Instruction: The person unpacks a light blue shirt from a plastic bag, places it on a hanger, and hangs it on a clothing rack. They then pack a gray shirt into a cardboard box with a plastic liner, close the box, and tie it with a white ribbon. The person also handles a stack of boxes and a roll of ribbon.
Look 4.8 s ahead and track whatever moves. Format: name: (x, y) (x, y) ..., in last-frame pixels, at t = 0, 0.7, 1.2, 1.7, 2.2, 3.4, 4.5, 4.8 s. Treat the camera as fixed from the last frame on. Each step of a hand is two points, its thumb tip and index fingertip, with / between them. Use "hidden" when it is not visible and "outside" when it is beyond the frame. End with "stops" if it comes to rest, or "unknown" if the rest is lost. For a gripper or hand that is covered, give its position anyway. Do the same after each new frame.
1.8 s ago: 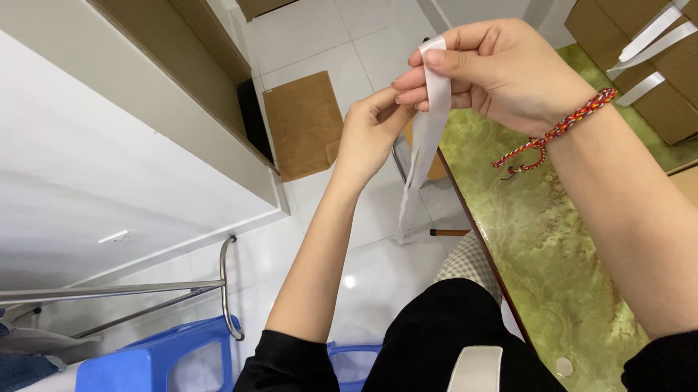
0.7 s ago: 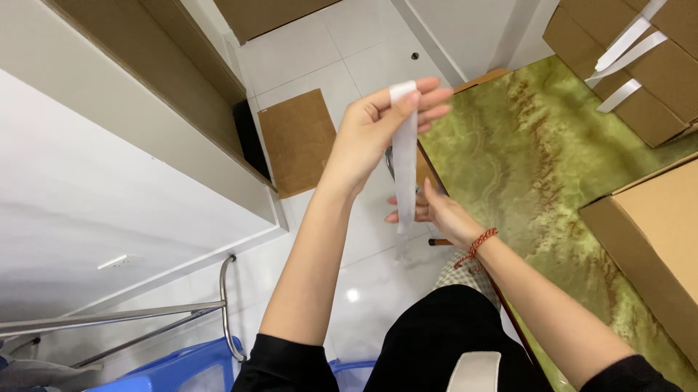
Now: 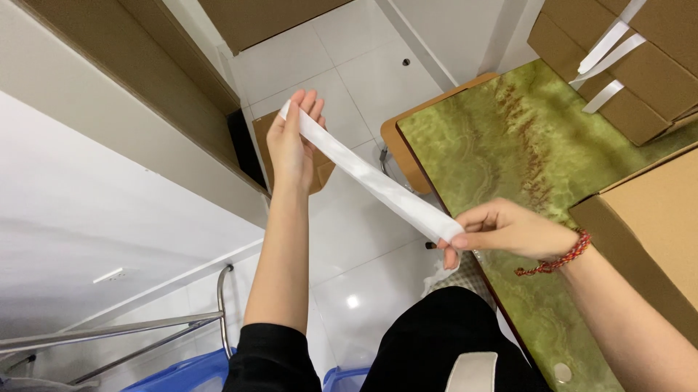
white ribbon: (373, 180) (496, 129) (568, 157) outside outside outside outside outside
brown cardboard box with hinged lid: (649, 234) (649, 234) (649, 234) (649, 234) (649, 234) (649, 234) outside outside
left hand: (295, 103)/(303, 93) (480, 204)/(489, 213) (486, 207)/(480, 225) outside outside outside (695, 302)/(684, 313) (678, 284)/(641, 274)
right hand: (453, 245)/(446, 257) (527, 45)/(512, 29) (686, 82)/(665, 68) outside/(663, 224) outside outside outside outside

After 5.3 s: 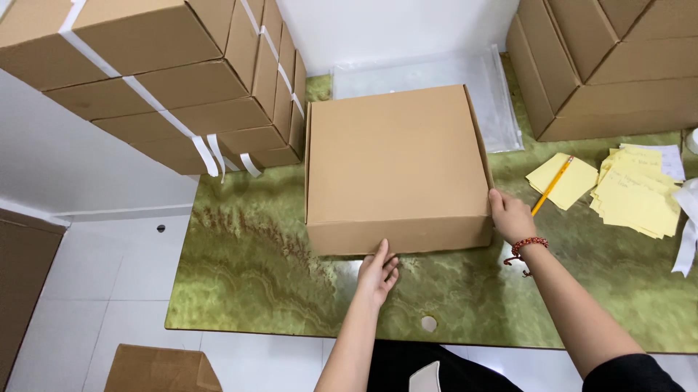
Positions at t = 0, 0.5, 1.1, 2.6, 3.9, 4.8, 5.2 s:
brown cardboard box with hinged lid: (397, 169) (401, 168) (407, 167) (338, 205) (328, 220) stops
clear plastic zip bag: hidden hidden (419, 204) (360, 250) (362, 245) (425, 241) (428, 250)
light gray shirt: hidden hidden (412, 176) (362, 228) (346, 230) (358, 249) (357, 245)
left hand: (388, 238)/(385, 253) (393, 230)/(385, 228) (388, 133)/(378, 136) (346, 311)/(325, 266) (288, 271)/(257, 235) (411, 253)/(415, 224) (409, 279)/(391, 232)
right hand: (490, 190)/(488, 196) (502, 189)/(494, 203) (495, 206)/(501, 207) (442, 237)/(419, 203) (457, 133)/(436, 119) (426, 270)/(430, 297) (417, 271)/(421, 299)

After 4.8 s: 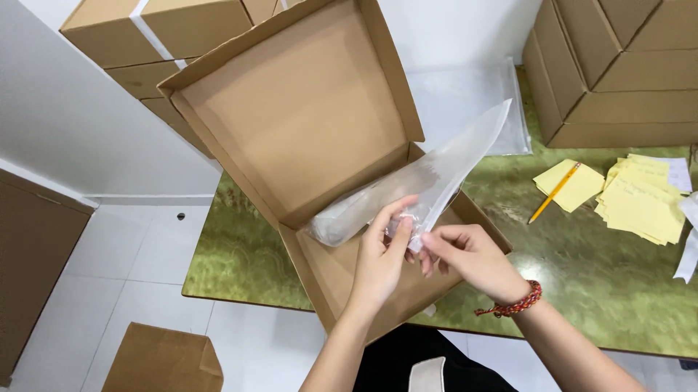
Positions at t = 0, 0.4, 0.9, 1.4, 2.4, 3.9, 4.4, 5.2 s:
clear plastic zip bag: (414, 191) (417, 199) (417, 197) (415, 202) (443, 248) (444, 250) (458, 250) (484, 277)
light gray shirt: (360, 212) (360, 211) (360, 211) (360, 211) (360, 211) (360, 211) (360, 211) (383, 217)
left hand: (407, 220)/(413, 195) (403, 242)/(390, 201) (407, 241)/(383, 199) (411, 241)/(387, 192) (378, 220)/(379, 227) (524, 226)/(522, 226) (538, 207)/(534, 210) (355, 214)/(349, 215)
right hand: (420, 237)/(421, 262) (411, 239)/(413, 264) (416, 240)/(415, 262) (422, 232)/(422, 254) (552, 152)/(553, 177) (537, 227)/(577, 178) (533, 251)/(528, 250) (388, 216)/(395, 224)

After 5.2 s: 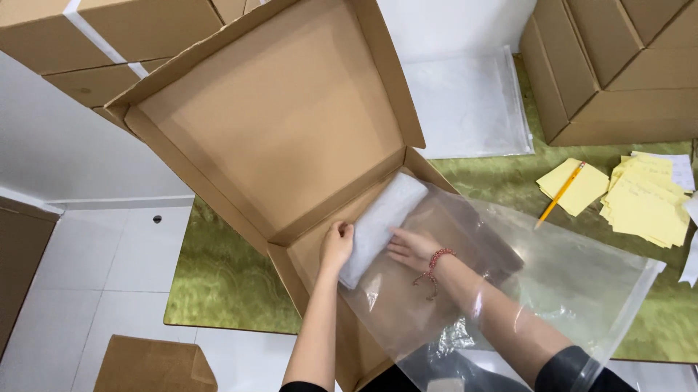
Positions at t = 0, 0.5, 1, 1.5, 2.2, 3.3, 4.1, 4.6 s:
clear plastic zip bag: (491, 289) (507, 272) (461, 269) (412, 233) (640, 250) stops
light gray shirt: (382, 229) (392, 214) (482, 259) (687, 317) outside hidden hidden hidden
left hand: (350, 224)/(343, 223) (368, 220)/(358, 218) (338, 199)/(336, 199) (297, 178)/(298, 185) (518, 176)/(520, 154) outside outside outside
right hand: (386, 227)/(392, 231) (379, 207)/(396, 203) (454, 234)/(466, 223) (630, 272)/(602, 258) outside unknown

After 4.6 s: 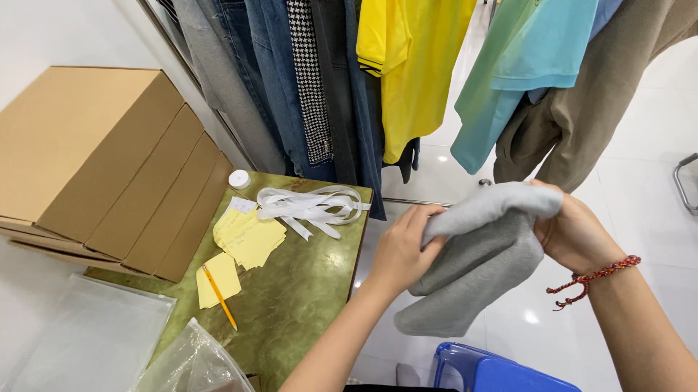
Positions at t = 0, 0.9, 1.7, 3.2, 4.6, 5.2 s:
light gray shirt: (480, 253) (474, 250) (470, 255) (477, 146) (456, 4) (466, 37)
left hand: (440, 239)/(443, 212) (417, 190)/(424, 201) (451, 204)/(444, 211) (468, 72)/(465, 89) outside outside
right hand: (529, 183)/(504, 198) (519, 182)/(514, 186) (513, 211)/(508, 173) (565, 56)/(532, 83) outside outside

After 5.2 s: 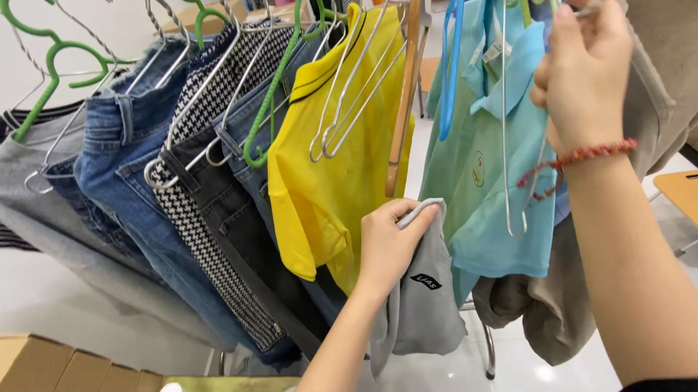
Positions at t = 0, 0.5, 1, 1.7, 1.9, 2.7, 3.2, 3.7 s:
light gray shirt: (420, 294) (442, 366) outside outside outside (454, 385) (451, 388) outside
silver wire hanger: (529, 109) (609, 264) (486, 331) (458, 303) (473, 302) (505, 308) (468, 350) (435, 329)
left hand: (434, 207)/(430, 223) (445, 293)/(448, 295) (403, 359)/(408, 366) (329, 382)/(338, 371) (328, 376)/(340, 367) (375, 359)/(379, 349) (404, 338)/(405, 330) (368, 313)/(372, 308)
right hand: (566, 8)/(558, 9) (619, 213)/(618, 250) (445, 275)/(461, 301) (463, 279)/(464, 301) (481, 270)/(490, 299) (513, 274)/(528, 302) (461, 331)/(476, 336) outside/(561, 384)

